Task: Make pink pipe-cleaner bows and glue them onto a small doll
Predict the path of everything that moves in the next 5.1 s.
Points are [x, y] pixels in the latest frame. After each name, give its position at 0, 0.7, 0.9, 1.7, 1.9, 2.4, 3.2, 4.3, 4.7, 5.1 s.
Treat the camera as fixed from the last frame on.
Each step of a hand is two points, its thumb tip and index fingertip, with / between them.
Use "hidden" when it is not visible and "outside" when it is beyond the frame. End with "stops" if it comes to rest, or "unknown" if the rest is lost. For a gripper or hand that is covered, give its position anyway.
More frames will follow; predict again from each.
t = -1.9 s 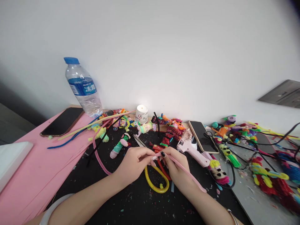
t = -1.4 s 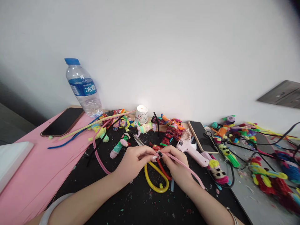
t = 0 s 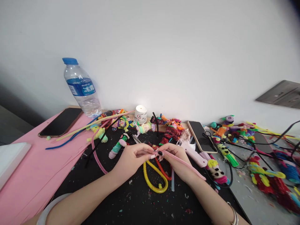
light pink pipe cleaner: [180, 161] [179, 161] [180, 163] [179, 158] [178, 158] [178, 163] [177, 167] [178, 164] [178, 165] [179, 168]
left hand: [155, 156]/[155, 153] [152, 154]/[156, 156] [152, 154]/[156, 156] [153, 153]/[154, 150] [153, 153]/[155, 149] [154, 154]/[155, 160] [154, 154]/[156, 159] [156, 153]/[154, 162] [156, 156]/[156, 166] [155, 153]/[156, 165]
right hand: [161, 151]/[158, 152] [159, 153]/[156, 151] [158, 153]/[154, 151] [162, 148]/[158, 152] [162, 149]/[159, 152] [160, 153]/[157, 153] [161, 153]/[156, 153] [161, 153]/[156, 154] [161, 154]/[161, 162] [161, 155]/[158, 164]

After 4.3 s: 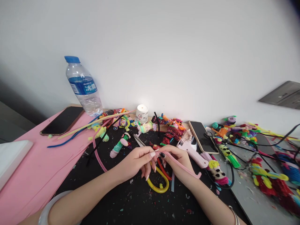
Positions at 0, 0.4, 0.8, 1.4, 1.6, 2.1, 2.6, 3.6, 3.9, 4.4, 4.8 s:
light pink pipe cleaner: [179, 164] [179, 166] [180, 168] [181, 173] [181, 173] [188, 170] [191, 179] [192, 170] [194, 172] [192, 166] [187, 169]
left hand: [158, 153]/[155, 162] [157, 156]/[157, 166] [156, 153]/[157, 164] [158, 157]/[156, 167] [157, 157]/[156, 167] [154, 158]/[156, 166] [156, 160]/[155, 168] [155, 163]/[158, 168] [158, 161]/[161, 163] [159, 160]/[157, 162] [157, 160]/[157, 162]
right hand: [162, 153]/[157, 153] [162, 154]/[163, 162] [162, 155]/[159, 164] [162, 156]/[161, 165] [162, 157]/[160, 165] [164, 155]/[164, 164] [161, 156]/[166, 168] [162, 156]/[169, 169] [162, 156]/[167, 168] [165, 155]/[164, 166] [163, 153]/[166, 164]

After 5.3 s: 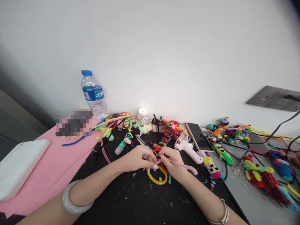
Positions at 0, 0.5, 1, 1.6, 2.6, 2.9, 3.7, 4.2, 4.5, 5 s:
light pink pipe cleaner: [176, 162] [151, 122] [146, 123] [146, 115] [149, 113] [148, 113] [153, 118] stops
scissors with yellow and red handles: [157, 167] [157, 167] [157, 167] [151, 157] [177, 140] [176, 142] [170, 145] [169, 145] [170, 146] [172, 147]
pale pink hot glue gun: [187, 148] [187, 148] [183, 142] [186, 147] stops
left hand: [158, 168]/[158, 166] [150, 143]/[147, 145] [150, 144]/[148, 143] [145, 138]/[144, 136] [142, 135]/[142, 133] [142, 136]/[142, 133] [144, 138]/[145, 137] stops
right hand: [159, 155]/[160, 162] [162, 153]/[162, 155] [185, 147]/[185, 137] [160, 166]/[156, 152] [174, 146]/[179, 145] [177, 153]/[177, 148] [168, 155]/[171, 150] [166, 157]/[173, 152] [166, 157]/[172, 153] [172, 157]/[178, 153]

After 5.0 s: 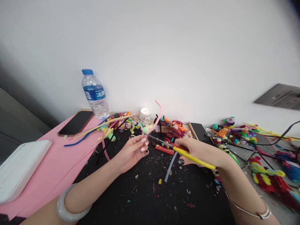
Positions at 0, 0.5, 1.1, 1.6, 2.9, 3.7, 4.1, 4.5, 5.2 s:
light pink pipe cleaner: [158, 120] [171, 132] [159, 120] [171, 129] [175, 157] [181, 155] [183, 150] [180, 152] [160, 130]
scissors with yellow and red handles: [177, 149] [170, 156] [159, 160] [151, 165] stops
left hand: [146, 141]/[147, 140] [152, 150]/[152, 152] [148, 140]/[148, 139] [151, 147]/[154, 146] [155, 151]/[152, 155] [152, 152]/[150, 154] [153, 147]/[155, 146] [154, 150]/[155, 153] [152, 144]/[152, 142]
right hand: [176, 159]/[182, 156] [169, 156]/[181, 161] [158, 160]/[167, 166] [155, 146]/[159, 150] [159, 148]/[161, 154] [155, 149]/[159, 157] [158, 143]/[162, 152] [161, 150]/[164, 156] [195, 154]/[196, 146]

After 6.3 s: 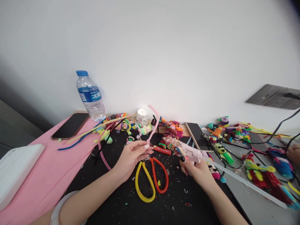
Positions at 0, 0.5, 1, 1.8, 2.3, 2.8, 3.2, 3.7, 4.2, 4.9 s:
light pink pipe cleaner: [156, 125] [158, 125] [161, 127] [159, 125] [152, 122] [139, 120] [140, 121] [148, 119] [167, 141] [185, 161]
pale pink hot glue gun: [188, 151] [182, 157] [181, 156] [182, 155] [185, 157] [185, 157] [186, 157] [192, 140] [185, 145] [188, 149]
left hand: [149, 146]/[149, 144] [153, 151]/[153, 150] [154, 151]/[153, 151] [153, 151]/[153, 151] [154, 152]/[152, 151] [154, 152]/[151, 153] [153, 153]/[151, 153] [152, 150]/[150, 150] [155, 153]/[152, 153] [156, 155]/[158, 155]
right hand: [181, 157]/[182, 166] [176, 163]/[179, 175] [176, 163]/[178, 176] [177, 160]/[172, 163] [181, 163]/[173, 166] [181, 163]/[173, 166] [182, 163]/[174, 165] [188, 147]/[188, 144] [189, 152]/[191, 138] [168, 152]/[167, 159]

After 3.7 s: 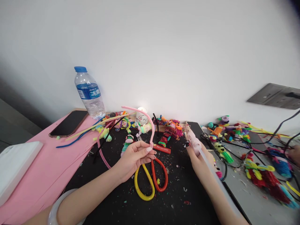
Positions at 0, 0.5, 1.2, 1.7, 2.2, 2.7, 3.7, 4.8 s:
light pink pipe cleaner: [148, 117] [167, 139] [186, 160] [187, 174] [189, 179] [190, 176] [187, 184] [188, 188]
pale pink hot glue gun: [193, 139] [185, 144] [188, 147] stops
left hand: [152, 148]/[150, 149] [155, 151]/[152, 151] [156, 154]/[157, 154] [157, 155]/[157, 155] [156, 162]/[157, 160] [159, 158]/[159, 155] [159, 158]/[159, 164] [162, 159]/[163, 163]
right hand: [188, 146]/[188, 143] [189, 151]/[191, 137] [168, 151]/[167, 158] [168, 157]/[168, 163] [168, 161]/[165, 165] [169, 157]/[168, 165] [166, 162]/[164, 166] [166, 162]/[165, 167]

